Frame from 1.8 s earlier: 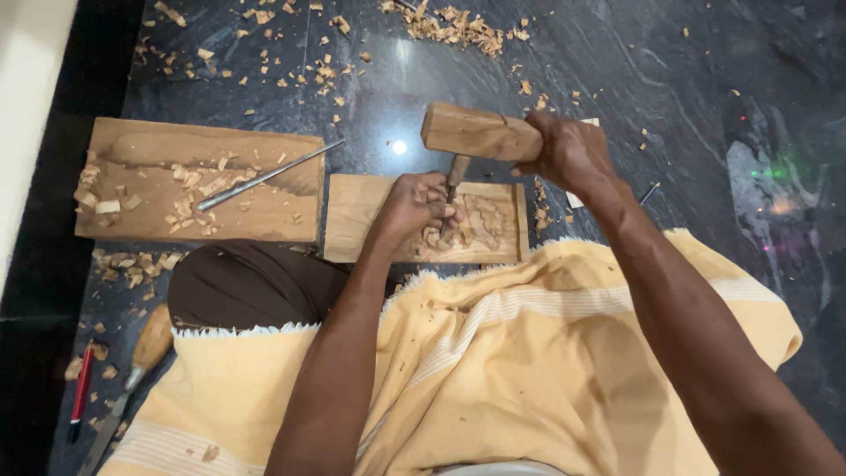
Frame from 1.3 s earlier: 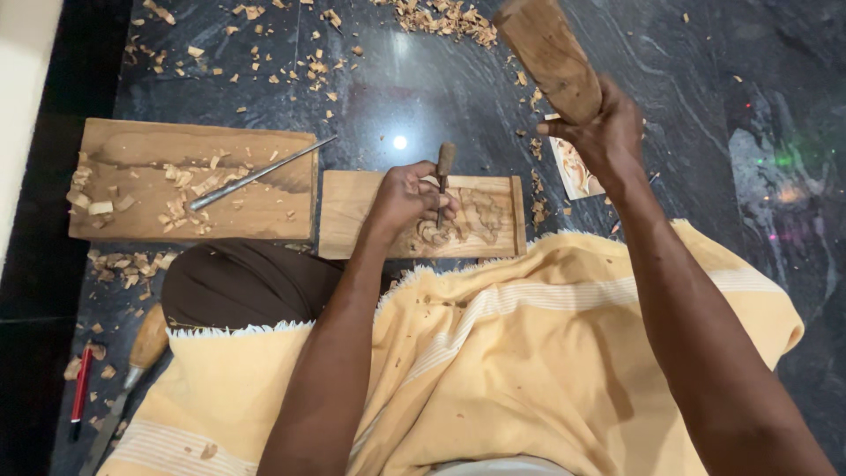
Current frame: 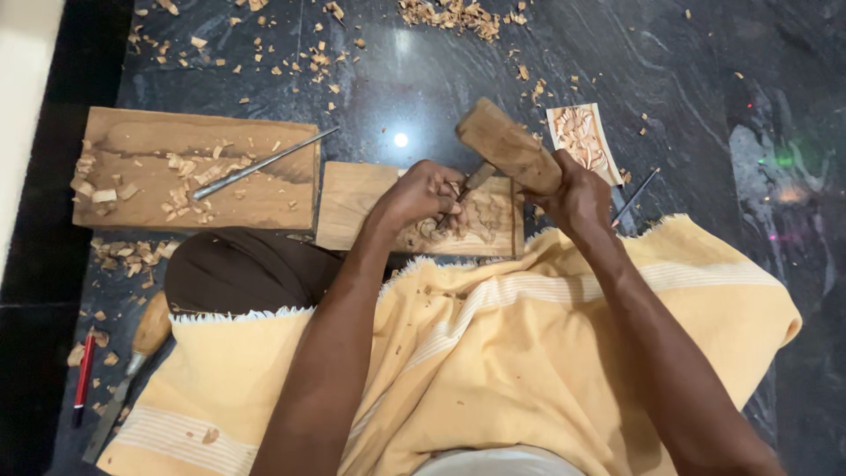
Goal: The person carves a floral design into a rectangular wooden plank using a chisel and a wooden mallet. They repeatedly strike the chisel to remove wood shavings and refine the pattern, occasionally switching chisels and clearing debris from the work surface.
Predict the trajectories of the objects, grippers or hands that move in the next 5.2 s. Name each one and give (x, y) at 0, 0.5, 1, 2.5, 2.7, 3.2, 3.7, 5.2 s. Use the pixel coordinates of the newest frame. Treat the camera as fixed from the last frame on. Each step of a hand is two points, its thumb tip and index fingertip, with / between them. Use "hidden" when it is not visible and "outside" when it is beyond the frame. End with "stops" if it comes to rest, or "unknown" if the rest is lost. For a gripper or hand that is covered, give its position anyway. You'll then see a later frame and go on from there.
wooden mallet: (513, 149) (565, 133) (525, 135) (507, 144) (506, 145) (493, 142) (478, 152) (546, 154)
small chisel with dark wooden handle: (469, 186) (450, 174) (466, 178) (378, 111) (376, 116) (368, 109) (364, 105) (347, 111)
left hand: (456, 207)/(468, 201) (447, 192)/(454, 181) (455, 200)/(464, 192) (385, 110)/(382, 101) (381, 112)/(379, 103) (370, 99)/(367, 99) (357, 83)/(362, 95) (361, 104)/(351, 95)
right hand: (525, 196)/(549, 161) (539, 188)/(569, 159) (526, 192)/(555, 159) (499, 195)/(523, 178) (497, 196)/(522, 177) (490, 196)/(518, 174) (485, 200)/(511, 175) (526, 201)/(533, 191)

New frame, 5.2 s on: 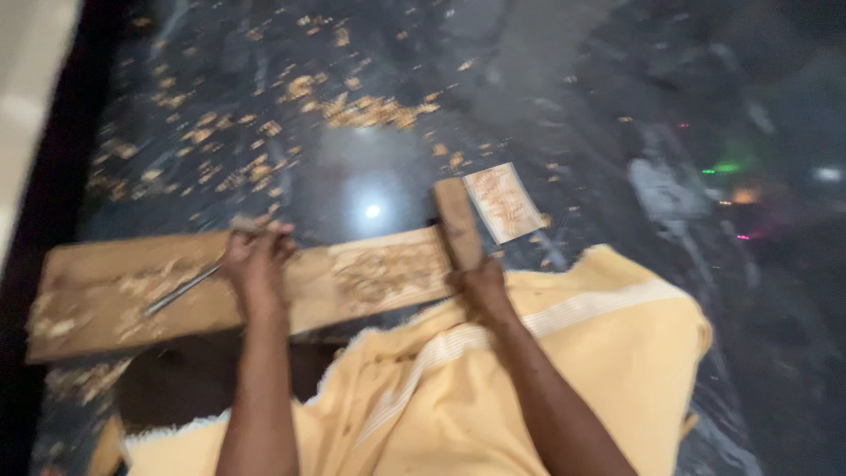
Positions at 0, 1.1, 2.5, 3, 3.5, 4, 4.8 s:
wooden mallet: (459, 229) (441, 227) (445, 217) (439, 216) stops
small chisel with dark wooden handle: (264, 233) (271, 233) (294, 232) (312, 270) (320, 285) (317, 294) (312, 299)
left hand: (276, 225)/(266, 219) (259, 217)/(263, 222) (293, 226)/(290, 222) (312, 266)/(305, 265) (333, 278)/(331, 274) (333, 284)/(334, 279) (326, 286)/(326, 284)
right hand: (451, 274)/(458, 262) (436, 274)/(448, 257) (437, 265)/(446, 251) (432, 264)/(440, 255) stops

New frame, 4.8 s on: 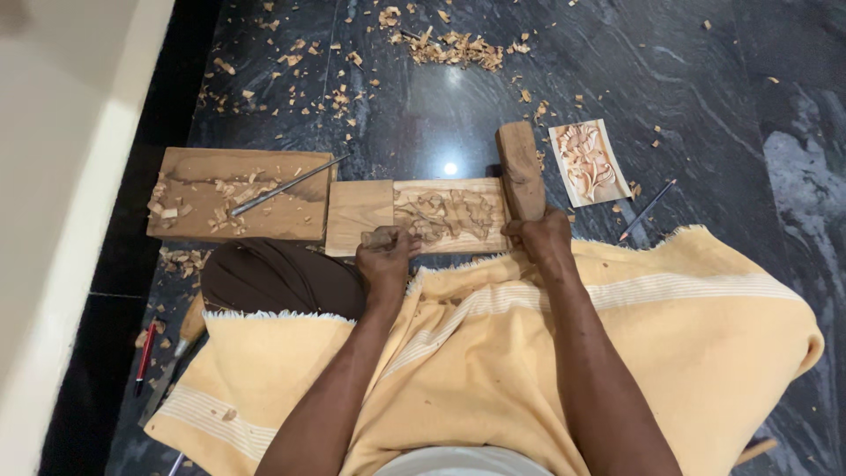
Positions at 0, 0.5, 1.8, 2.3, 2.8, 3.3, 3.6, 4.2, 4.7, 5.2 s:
wooden mallet: (522, 176) (531, 176) (532, 180) (518, 169) (514, 169) (516, 167) (515, 166) (482, 80) (262, 145) (348, 209)
small chisel with dark wooden handle: (389, 239) (372, 150) (387, 123) stops
wide flat chisel with orange wooden handle: (180, 350) (180, 350) hidden (239, 218) (338, 235) (350, 238) (355, 239) (369, 237) (372, 232) (380, 236)
left hand: (404, 230)/(404, 229) (389, 158)/(384, 162) (211, 321)/(214, 304) (255, 227)/(209, 197) (343, 238)/(326, 206) (357, 240)/(342, 211) (363, 242)/(350, 213) (385, 234)/(374, 213) (392, 227)/(381, 208) (405, 227)/(374, 213)
right hand: (505, 225)/(516, 219) (512, 224)/(528, 219) (515, 221)/(526, 227) (500, 216)/(513, 211) (499, 218)/(513, 212) (499, 216)/(514, 210) (500, 215)/(514, 209) (463, 147)/(513, 95) (364, 155)/(364, 121) (399, 162)/(391, 152)

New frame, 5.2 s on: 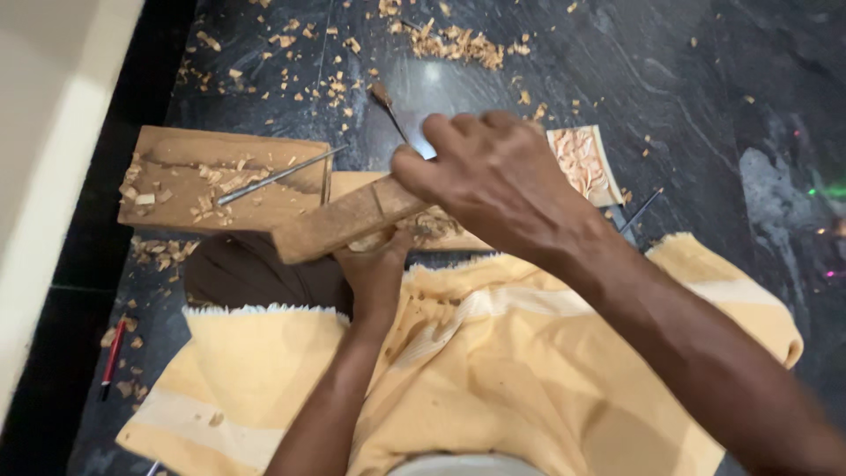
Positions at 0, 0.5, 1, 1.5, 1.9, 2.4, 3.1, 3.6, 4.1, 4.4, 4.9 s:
wooden mallet: (364, 214) (538, 170) (525, 179) (525, 180) (537, 91) (273, 115) (564, 171) (540, 196) (621, 208) (621, 207) (634, 205)
wide flat chisel with orange wooden handle: (379, 238) (366, 231) (371, 235) (376, 234) (378, 224) (381, 228) (353, 218) (448, 128) (515, 224) (504, 222) (498, 221)
left hand: (405, 229)/(372, 213) (386, 229)/(371, 203) (390, 231)/(377, 207) (395, 230)/(385, 205) (396, 222)/(388, 198) (400, 227)/(390, 205) (361, 196)/(334, 168) (483, 120)/(456, 76) (579, 226)/(566, 204) (553, 225)/(544, 204) (550, 226)/(539, 197)
right hand: (422, 166)/(417, 155) (512, 224)/(548, 196) (503, 232)/(532, 209) (503, 231)/(530, 207) (501, 163)/(554, 129) (381, 137)/(390, 112) (528, 221)/(559, 195) (507, 236)/(523, 224) (577, 238)/(579, 238) (574, 234)/(583, 237) (581, 231)/(599, 232)

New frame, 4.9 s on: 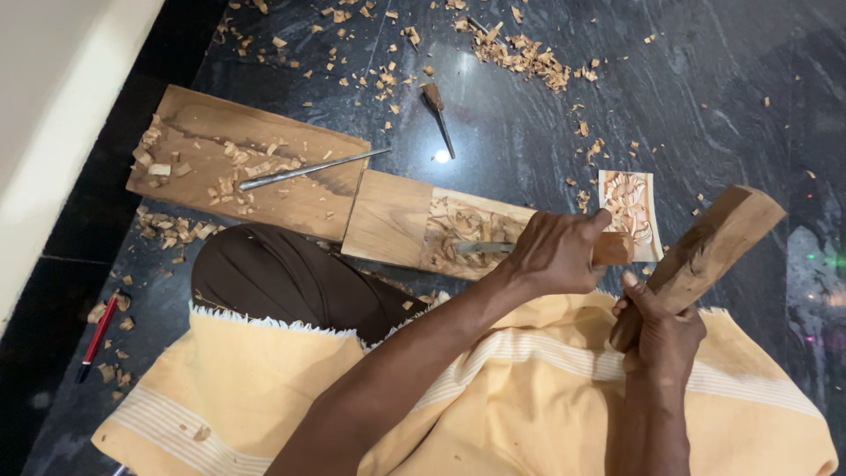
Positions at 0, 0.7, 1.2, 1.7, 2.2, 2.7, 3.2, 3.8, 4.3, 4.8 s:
wooden mallet: (698, 264) (717, 257) (690, 232) (717, 252) (748, 258) (735, 260) (739, 245) (751, 239) (758, 251) (666, 216)
wide flat chisel with orange wooden handle: (542, 249) (541, 242) (541, 240) (526, 239) (561, 254) (544, 242) (537, 230) (532, 225) (522, 214) (537, 237)
left hand: (601, 267)/(596, 234) (601, 255)/(595, 225) (597, 250)/(593, 223) (598, 245)/(577, 222) (635, 258)/(624, 241) (602, 245)/(594, 219) (588, 228)/(590, 194) (588, 222)/(583, 190) (583, 194)/(567, 169) (586, 234)/(588, 207)
right hand: (631, 279)/(648, 282) (632, 274)/(660, 275) (649, 267)/(689, 259) (674, 272)/(711, 269) (661, 280)/(676, 289) (654, 279)/(673, 285) (647, 270)/(685, 269) (668, 263)/(712, 254) (696, 248)/(729, 242) (659, 249)/(691, 237)

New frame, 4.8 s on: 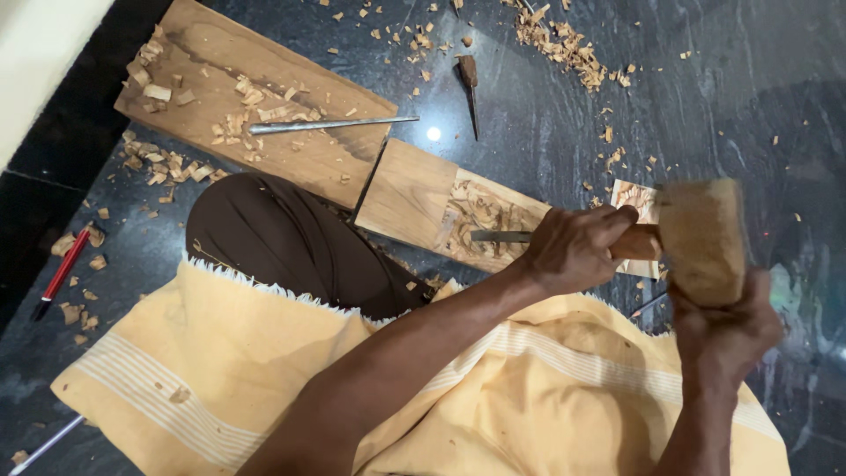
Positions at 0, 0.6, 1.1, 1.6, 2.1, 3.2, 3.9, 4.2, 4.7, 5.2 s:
wooden mallet: (702, 246) (713, 275) (624, 217) (612, 216) (610, 216) (615, 216) (618, 218) (615, 219) (667, 179) outside
wide flat chisel with orange wooden handle: (566, 239) (556, 245) (479, 96) (436, 245) (444, 240) (465, 254) (449, 240) (455, 243) (458, 232) (454, 232)
left hand: (617, 247)/(630, 221) (612, 256)/(610, 241) (505, 87)/(468, 30) (477, 230)/(465, 208) (470, 223)/(454, 200) (504, 246)/(484, 186) (478, 227)/(461, 209) (483, 229)/(468, 212) (489, 219)/(476, 205) (482, 224)/(472, 211)
right hand: (684, 276)/(724, 273) (674, 288)/(706, 280) (569, 246)/(588, 244) (559, 245)/(574, 238) (561, 246)/(578, 242) (566, 247)/(586, 242) (567, 249)/(583, 246) (565, 248)/(583, 247) (602, 242)/(658, 222) (568, 102)/(648, 18)

